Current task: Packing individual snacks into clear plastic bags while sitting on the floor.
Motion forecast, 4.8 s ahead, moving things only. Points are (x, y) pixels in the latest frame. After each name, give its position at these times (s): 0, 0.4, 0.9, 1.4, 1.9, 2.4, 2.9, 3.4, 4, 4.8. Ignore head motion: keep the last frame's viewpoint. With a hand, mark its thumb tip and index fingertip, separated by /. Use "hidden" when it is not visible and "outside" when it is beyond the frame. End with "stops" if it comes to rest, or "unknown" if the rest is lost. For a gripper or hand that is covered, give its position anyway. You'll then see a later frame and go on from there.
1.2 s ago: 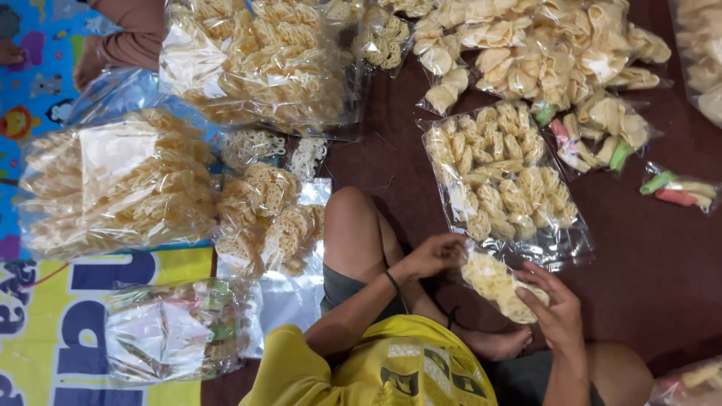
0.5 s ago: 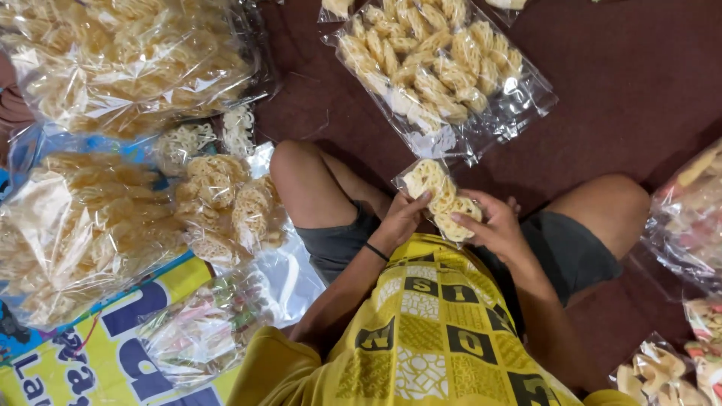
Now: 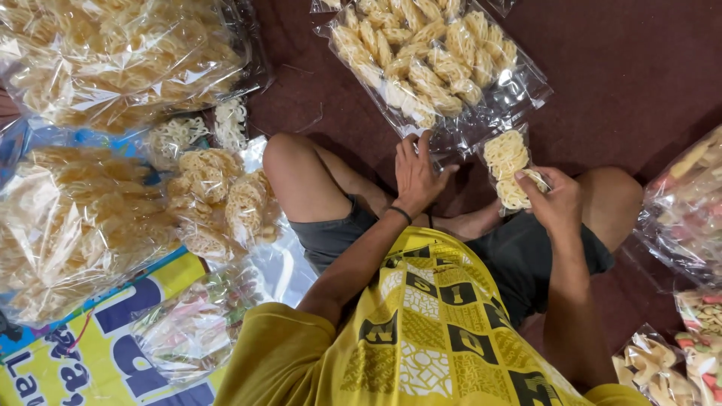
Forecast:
small clear packet of round lattice crackers: (511, 170) (478, 152) (441, 138) (421, 138) (409, 135) (398, 129) (400, 121) (394, 131) hidden hidden
large clear bag of cracker packets: (429, 59) (431, 61) (431, 70) (430, 71) (431, 71) (423, 70) (418, 74) (416, 79) (415, 69) (396, 78)
left hand: (457, 167)/(430, 130) (441, 152)/(438, 152) (447, 156)/(445, 155) (411, 146)/(419, 157) (404, 152)/(413, 165) (404, 154)/(411, 163) (393, 107)/(359, 115) (380, 101)/(367, 119) (389, 135)/(400, 154) (410, 148)/(414, 170)
right hand: (517, 177)/(531, 170) (487, 174)/(501, 150) (448, 147)/(452, 129) (430, 157)/(436, 127) (419, 163)/(416, 135) (415, 147)/(398, 119) (404, 130)/(413, 125) (421, 141)/(427, 146) (408, 148)/(408, 145) (432, 123)/(446, 120)

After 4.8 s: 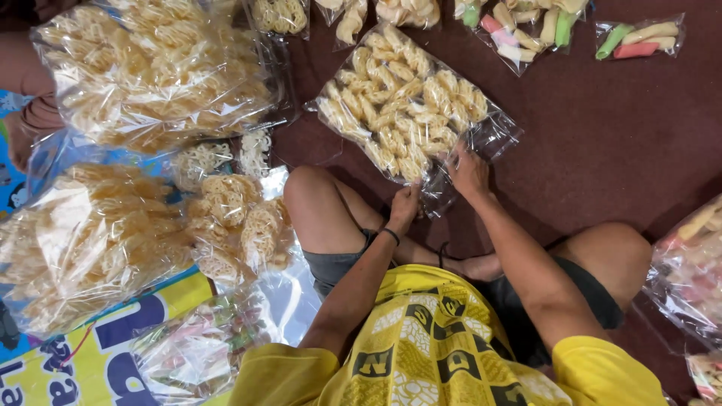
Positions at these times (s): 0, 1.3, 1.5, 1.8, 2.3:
large clear bag of cracker packets: (406, 111) (412, 126) (406, 98) (345, 59) (153, 95)
left hand: (418, 180)/(422, 201) (411, 196)/(382, 181) (431, 218)/(380, 170) (380, 195)/(349, 166) (227, 117)/(206, 112)
right hand: (440, 156)/(454, 154) (477, 166)/(496, 147) (474, 165)/(492, 142) (434, 147)/(452, 106) (216, 15)/outside

